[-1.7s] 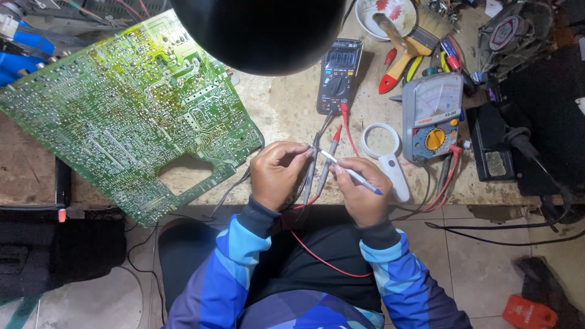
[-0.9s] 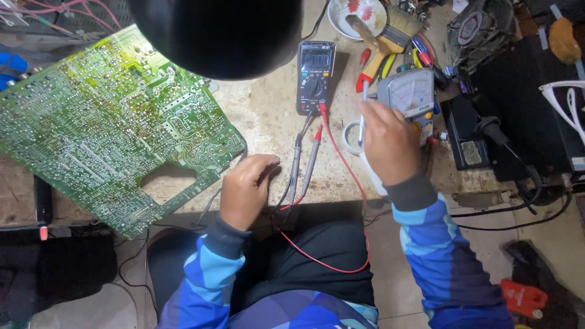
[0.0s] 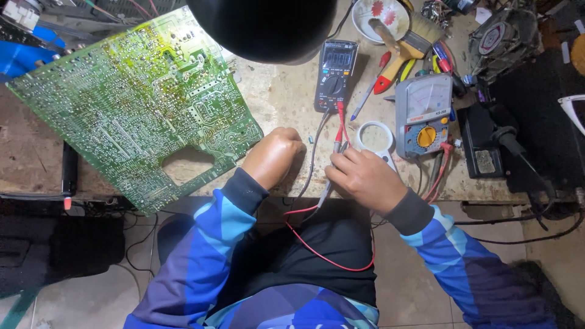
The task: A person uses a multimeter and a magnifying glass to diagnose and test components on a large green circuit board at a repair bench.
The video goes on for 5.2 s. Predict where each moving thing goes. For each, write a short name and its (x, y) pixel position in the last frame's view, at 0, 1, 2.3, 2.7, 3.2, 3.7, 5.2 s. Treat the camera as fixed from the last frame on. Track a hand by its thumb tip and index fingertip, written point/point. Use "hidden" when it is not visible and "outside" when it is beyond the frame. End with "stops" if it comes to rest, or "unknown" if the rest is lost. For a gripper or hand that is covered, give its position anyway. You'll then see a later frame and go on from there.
grey test probe with red lead: (336, 150) (272, 207) (275, 162) stops
grey test probe with black lead: (327, 187) (338, 219) (342, 146) stops
small dark capacitor: hidden (283, 149) (297, 149) stops
left hand: (295, 144)/(297, 155) (294, 176)/(286, 158) (293, 159)/(292, 148) stops
right hand: (335, 176)/(328, 168) (328, 218)/(335, 214) (326, 149)/(323, 148) stops

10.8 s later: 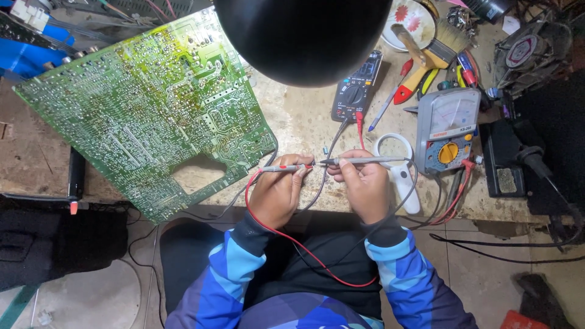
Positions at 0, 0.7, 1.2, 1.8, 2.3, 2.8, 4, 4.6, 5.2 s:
grey test probe with red lead: (286, 168) (295, 158) (298, 159) (295, 157) (297, 157) (298, 158) (297, 157) (297, 157) (301, 173)
grey test probe with black lead: (361, 160) (367, 159) (367, 159) (368, 159) (368, 159) (368, 159) (368, 158) (368, 158) (368, 171)
left hand: (305, 167)/(308, 164) (313, 161)/(316, 158) (316, 162)/(320, 156) (315, 161)/(316, 158) (317, 161)/(315, 160) (316, 161)/(317, 157) (316, 162)/(315, 160) (318, 161)/(315, 160) (323, 171)/(322, 160)

